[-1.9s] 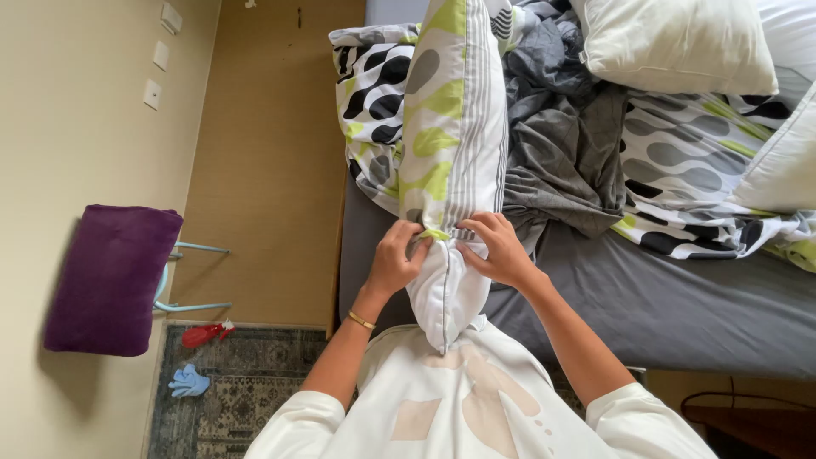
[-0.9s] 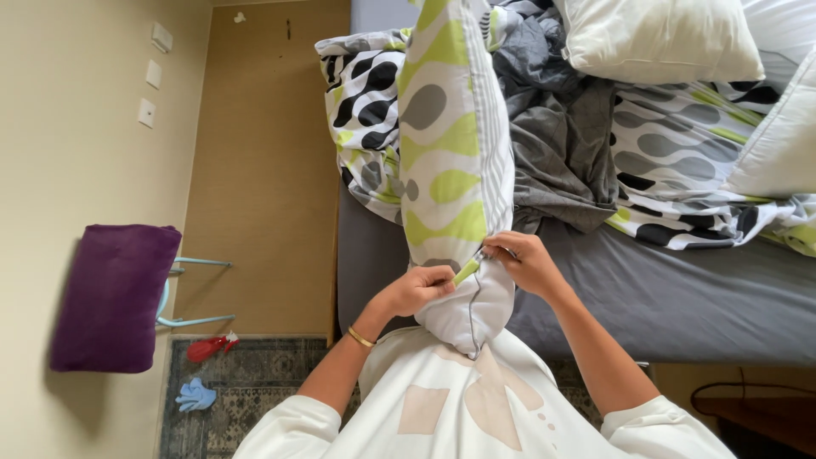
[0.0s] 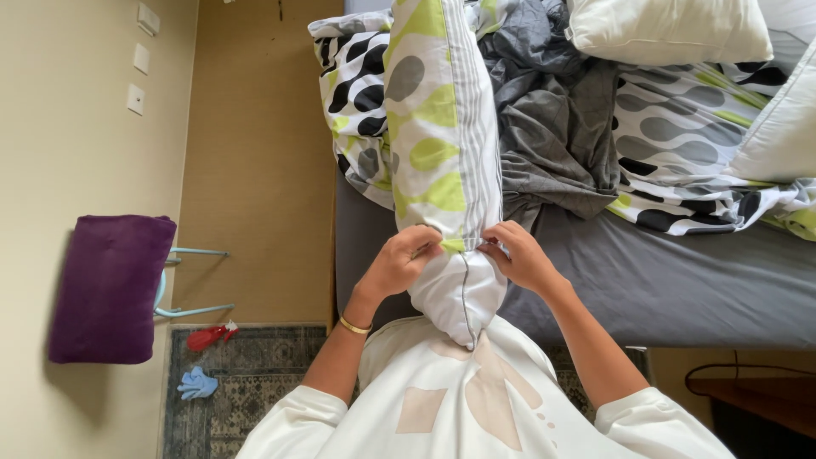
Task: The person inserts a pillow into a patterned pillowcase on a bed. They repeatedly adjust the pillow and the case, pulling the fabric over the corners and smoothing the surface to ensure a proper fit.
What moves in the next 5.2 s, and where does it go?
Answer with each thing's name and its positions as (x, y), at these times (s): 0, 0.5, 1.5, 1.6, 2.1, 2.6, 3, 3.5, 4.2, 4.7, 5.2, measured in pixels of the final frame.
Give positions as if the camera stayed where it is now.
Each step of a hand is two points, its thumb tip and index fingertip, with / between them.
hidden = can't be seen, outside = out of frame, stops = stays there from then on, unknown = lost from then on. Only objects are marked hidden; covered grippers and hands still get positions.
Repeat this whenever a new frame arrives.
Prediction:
patterned and striped pillowcase: (444, 128) (425, 129) (438, 150) (427, 159) (416, 120) (427, 120) (415, 121) (431, 141) (435, 172) (434, 170) (433, 165)
white pillow with dark piping: (459, 293) (452, 291) (457, 321) (446, 324) (426, 285) (472, 253) (439, 260) (435, 284) (434, 305) (435, 307) (439, 300)
left hand: (441, 247)/(442, 249) (421, 231)/(423, 231) (432, 286)/(435, 290) (416, 274)/(419, 280) (409, 225)/(417, 237) (378, 250)/(380, 245) (382, 251)/(376, 236) (380, 241)/(386, 245) (395, 253)/(402, 257) (387, 260)/(390, 264) (401, 263)/(396, 271)
right hand: (480, 246)/(484, 240) (482, 237)/(474, 240) (478, 292)/(482, 303) (469, 302)/(473, 317) (431, 220)/(453, 248) (381, 248)/(382, 247) (469, 206)/(462, 200) (448, 247)/(446, 249) (462, 291)/(468, 292) (459, 289)/(472, 295) (462, 273)/(467, 275)

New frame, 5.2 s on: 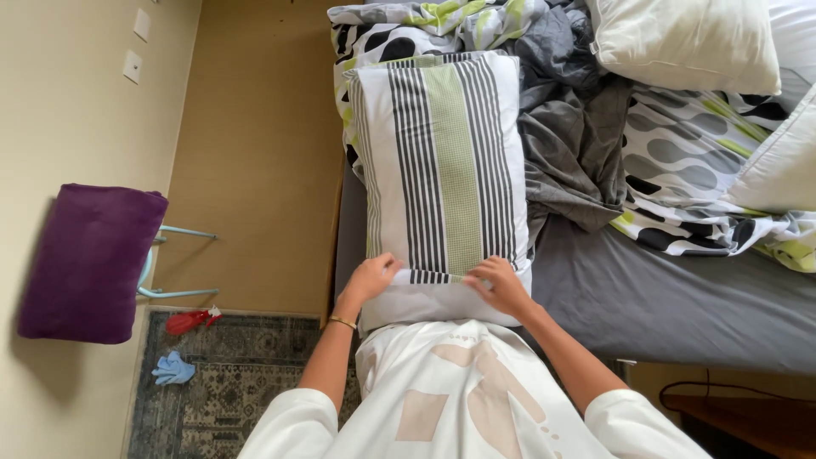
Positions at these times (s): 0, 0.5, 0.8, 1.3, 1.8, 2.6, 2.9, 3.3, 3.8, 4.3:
patterned and striped pillowcase: (441, 168) (432, 165) (444, 112) (426, 120) (419, 119) (420, 109) (415, 98) (405, 112) (413, 135) (418, 134)
white pillow with dark piping: (436, 303) (449, 296) (450, 283) (456, 290) (445, 287) (443, 277) (429, 255) (424, 281) (425, 310) (426, 312)
left hand: (400, 264)/(394, 271) (423, 217)/(401, 196) (411, 205)/(401, 178) (429, 247)/(419, 228) (398, 210)/(404, 214) (416, 201)/(414, 208) (392, 162)/(396, 169) (403, 194)/(406, 202) (417, 238)/(424, 246) (415, 233)/(421, 241)
right hand: (462, 279)/(467, 281) (484, 226)/(486, 223) (452, 189)/(462, 176) (468, 249)/(451, 224) (448, 239)/(445, 241) (449, 224)/(449, 221) (437, 198)/(439, 199) (446, 225)/(444, 230) (452, 276)/(456, 290) (439, 283)/(458, 292)

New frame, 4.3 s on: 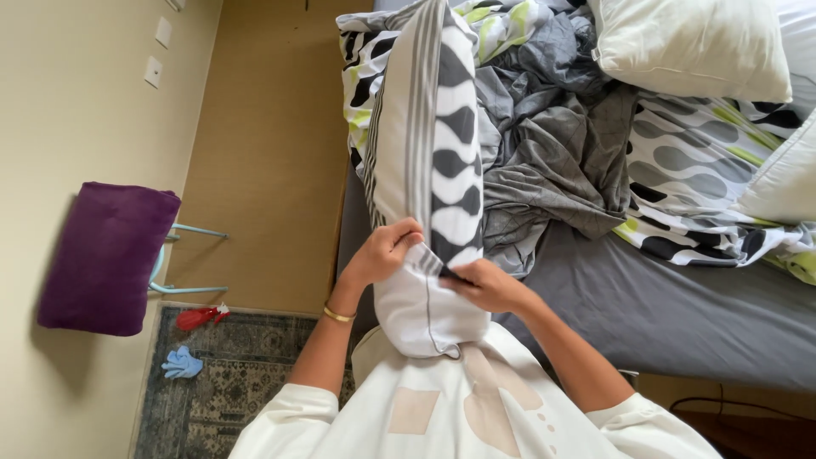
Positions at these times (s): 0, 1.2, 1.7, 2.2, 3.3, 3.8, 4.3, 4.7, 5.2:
patterned and striped pillowcase: (426, 138) (450, 147) (426, 141) (431, 121) (429, 143) (433, 149) (437, 163) (431, 170) (425, 159)
white pillow with dark piping: (428, 314) (449, 320) (434, 307) (394, 276) (430, 276) (433, 298) (437, 306) (448, 307) (448, 292)
left hand: (420, 235)/(425, 243) (433, 280)/(432, 290) (419, 264)/(403, 264) (348, 176)/(364, 186) (371, 243)/(367, 230) (369, 244)/(372, 236) (375, 249)/(382, 253) (386, 281)/(379, 290) (389, 220)/(388, 233)
right hand: (442, 286)/(461, 296) (466, 270)/(463, 275) (457, 270)/(463, 267) (366, 190)/(372, 194) (445, 239)/(445, 235) (449, 279)/(469, 280) (454, 279)/(462, 281) (475, 290)/(481, 291) (468, 208)/(487, 200)

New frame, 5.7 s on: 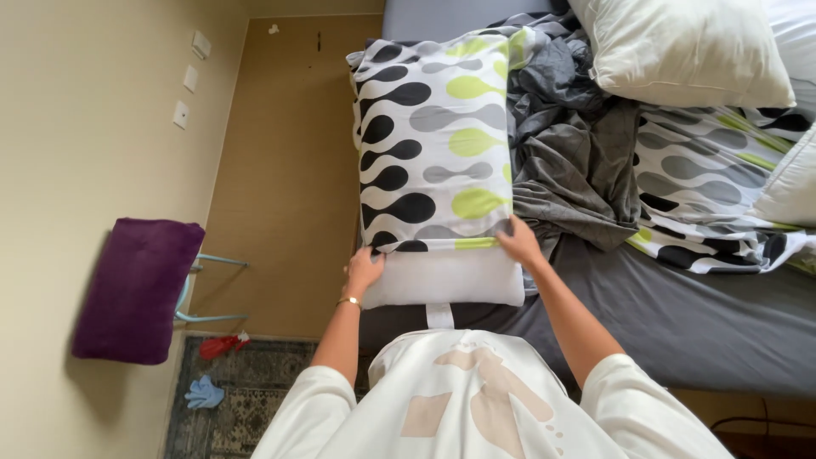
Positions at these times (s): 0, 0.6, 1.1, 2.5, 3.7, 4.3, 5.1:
patterned and striped pillowcase: (433, 147) (433, 157) (433, 172) (409, 134) (423, 143) (428, 153) (441, 171)
white pillow with dark piping: (442, 277) (439, 290) (439, 304) (443, 271) (438, 308) (449, 317) (462, 335)
left hand: (388, 255)/(374, 247) (404, 248)/(409, 244) (390, 282)/(398, 279) (391, 231)/(400, 219) (411, 263)/(413, 250) (423, 252)/(430, 255) (439, 303)/(438, 317)
right hand: (494, 235)/(507, 216) (483, 270)/(481, 274) (472, 279)/(470, 280) (453, 239)/(454, 209) (471, 227)/(473, 239) (467, 275)/(469, 285) (483, 289)/(483, 286)

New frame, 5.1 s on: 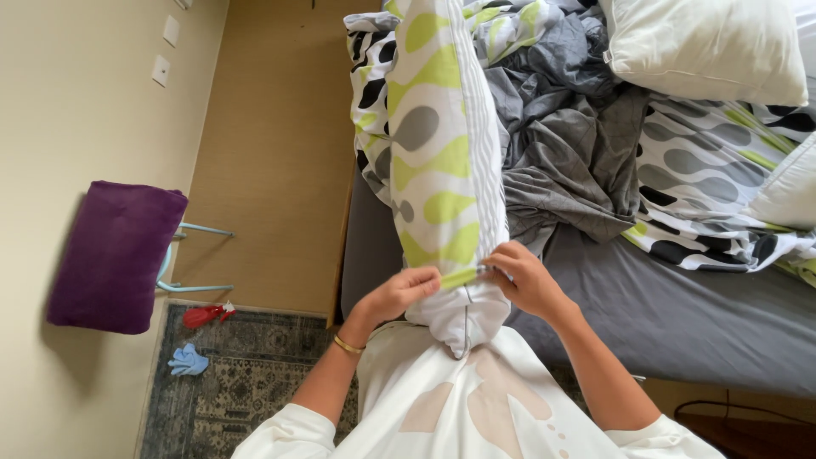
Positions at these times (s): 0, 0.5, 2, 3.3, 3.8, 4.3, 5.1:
patterned and striped pillowcase: (446, 145) (444, 149) (443, 94) (433, 137) (432, 150) (432, 150) (429, 107)
white pillow with dark piping: (459, 315) (472, 324) (443, 262) (454, 283) (437, 298) (448, 291) (443, 279)
left hand: (437, 282)/(436, 296) (457, 308)/(449, 321) (383, 194)/(398, 194) (425, 257)/(423, 267) (410, 259)/(405, 273) (366, 236)/(361, 247) (462, 207)/(445, 222)
right hand: (483, 270)/(483, 267) (475, 268)/(471, 266) (478, 164)/(467, 173) (484, 230)/(481, 231) (470, 277)/(472, 282) (483, 223)/(515, 201) (478, 218)/(477, 204)

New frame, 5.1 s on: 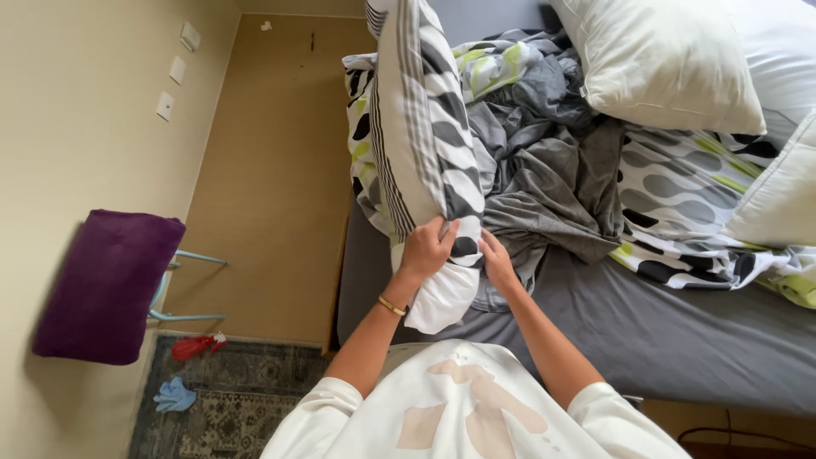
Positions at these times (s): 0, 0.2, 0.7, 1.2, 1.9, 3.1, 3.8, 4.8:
patterned and striped pillowcase: (428, 134) (419, 133) (428, 134) (428, 129) (440, 131) (445, 156) (440, 172) (441, 169)
white pillow with dark piping: (442, 297) (438, 291) (443, 293) (448, 281) (451, 288) (453, 331) (446, 348) (453, 342)
left hand: (460, 226)/(444, 241) (449, 219)/(440, 239) (445, 241)/(453, 245) (430, 236)/(428, 218) (436, 237)/(438, 239) (441, 298)/(441, 304) (434, 305)/(436, 308) (440, 313)/(451, 311)
right hand: (476, 238)/(475, 225) (456, 252)/(465, 217) (449, 252)/(456, 228) (470, 252)/(471, 243) (461, 255)/(465, 245) (482, 267)/(474, 272) (465, 321)/(468, 330) (468, 289)/(464, 293)

